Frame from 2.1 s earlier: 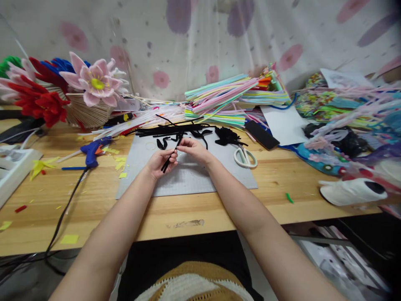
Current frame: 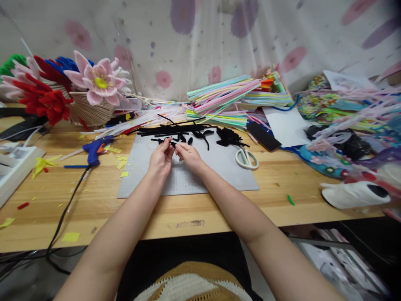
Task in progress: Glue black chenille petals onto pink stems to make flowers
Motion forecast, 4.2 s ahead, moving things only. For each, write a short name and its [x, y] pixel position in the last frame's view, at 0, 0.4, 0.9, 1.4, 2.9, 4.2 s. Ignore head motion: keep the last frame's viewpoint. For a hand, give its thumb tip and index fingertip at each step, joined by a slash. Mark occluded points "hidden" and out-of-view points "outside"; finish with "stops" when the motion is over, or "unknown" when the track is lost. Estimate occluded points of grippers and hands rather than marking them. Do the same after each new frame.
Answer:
black chenille stem piece: [172, 142] [174, 138] [179, 148] [179, 149] [175, 148] [179, 153]
left hand: [170, 138]/[169, 140] [161, 136]/[160, 139] [180, 152]/[179, 156] [183, 149]/[178, 150] [174, 143]/[172, 148] [177, 158]/[179, 158]
right hand: [174, 145]/[177, 154] [188, 139]/[190, 148] [183, 143]/[184, 151] [181, 145]/[183, 153] [179, 149]/[180, 157] [178, 156]/[172, 154]

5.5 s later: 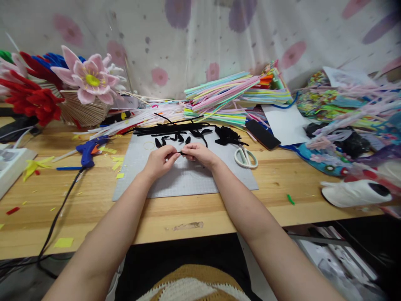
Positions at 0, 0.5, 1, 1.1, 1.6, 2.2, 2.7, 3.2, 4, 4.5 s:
black chenille stem piece: [182, 153] [185, 156] [184, 154] [182, 153] [178, 152] [174, 151] [174, 151] [175, 152] [180, 147] [181, 145]
left hand: [179, 154]/[175, 159] [183, 158]/[176, 166] [181, 154]/[178, 163] [179, 150]/[176, 160] [175, 142]/[171, 152] [171, 144]/[165, 153] [175, 142]/[174, 148] [177, 146]/[177, 149] [183, 154]/[185, 155] [182, 153]/[183, 154]
right hand: [181, 149]/[184, 155] [184, 154]/[186, 157] [183, 152]/[186, 156] [181, 150]/[184, 156] [176, 149]/[179, 156] [177, 151]/[178, 158] [173, 153]/[173, 157] [174, 153]/[174, 157] [179, 143]/[181, 144] [177, 146]/[181, 151]

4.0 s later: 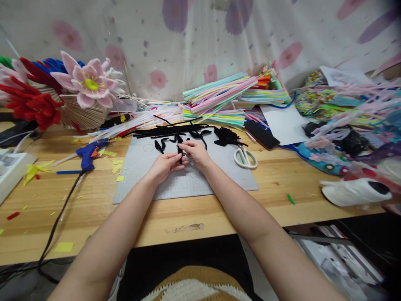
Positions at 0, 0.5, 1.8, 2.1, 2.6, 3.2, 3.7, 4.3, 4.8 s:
left hand: [182, 155]/[185, 156] [181, 155]/[183, 156] [177, 148]/[172, 147] [181, 152]/[179, 150] [182, 154]/[181, 156] [184, 154]/[181, 154] [178, 150]/[179, 152] [179, 155]/[182, 154] [181, 152]/[180, 152]
right hand: [178, 145]/[181, 146] [177, 148]/[181, 152] [179, 144]/[188, 150] [178, 145]/[187, 151] stops

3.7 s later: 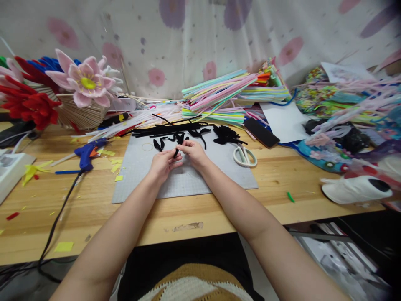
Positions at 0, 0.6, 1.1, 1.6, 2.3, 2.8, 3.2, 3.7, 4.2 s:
left hand: [177, 149]/[178, 151] [178, 154]/[181, 153] [180, 151]/[179, 151] [183, 155]/[179, 157] [183, 157]/[178, 157] [180, 154]/[180, 157] [180, 149]/[182, 152] [179, 152]/[179, 151] [185, 156]/[184, 158]

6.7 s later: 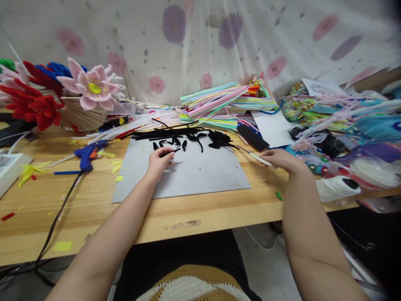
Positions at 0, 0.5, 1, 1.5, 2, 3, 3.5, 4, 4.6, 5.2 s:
black chenille stem piece: [167, 153] [165, 149] [158, 154] [159, 155] [160, 154] [161, 155] [161, 155] [161, 156] [160, 152] [172, 157]
white-handled scissors: [254, 156] [202, 147] [179, 157] [180, 158] [180, 157] [181, 158] [181, 158] [181, 158] [230, 157] [234, 158]
left hand: [177, 153]/[174, 150] [170, 149]/[168, 147] [159, 147]/[159, 148] [158, 148]/[159, 148] [157, 148]/[159, 148] [159, 147]/[159, 149] [160, 146]/[159, 149] [160, 147]/[160, 149] [165, 145]/[164, 147] [180, 157]/[177, 152]
right hand: [258, 157]/[262, 161] [201, 154]/[205, 147] [177, 166]/[184, 163] [176, 166]/[183, 163] [176, 166]/[183, 165] [178, 164]/[185, 164] [178, 165]/[186, 164] [177, 164]/[184, 163] [235, 161]/[232, 160] [181, 153]/[182, 158]

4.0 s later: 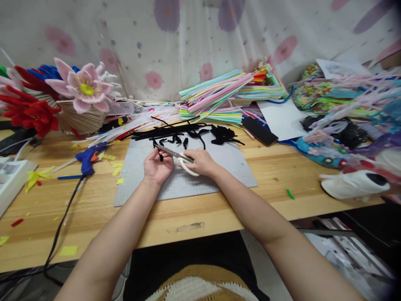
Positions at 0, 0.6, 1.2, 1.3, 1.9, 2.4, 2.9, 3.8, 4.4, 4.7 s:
black chenille stem piece: [160, 156] [160, 153] [173, 157] [175, 151] [174, 153] [176, 154] [176, 151] [178, 152] stops
white-handled scissors: [181, 159] [235, 154] [239, 156] stops
left hand: [159, 147]/[159, 150] [164, 145]/[164, 147] [180, 157]/[177, 151] [178, 155]/[175, 145] [180, 151]/[177, 150] [175, 147]/[175, 150] [183, 153]/[176, 156] [182, 153]/[177, 154] [181, 154]/[179, 154] [182, 153]/[178, 151]
right hand: [178, 164]/[186, 163] [240, 158]/[237, 157] [182, 153]/[184, 157] [185, 151]/[186, 156] [181, 160]/[180, 160] [181, 161]/[183, 162] [180, 160]/[184, 162] [181, 159]/[183, 159] [182, 154]/[185, 155] [180, 157]/[183, 157]

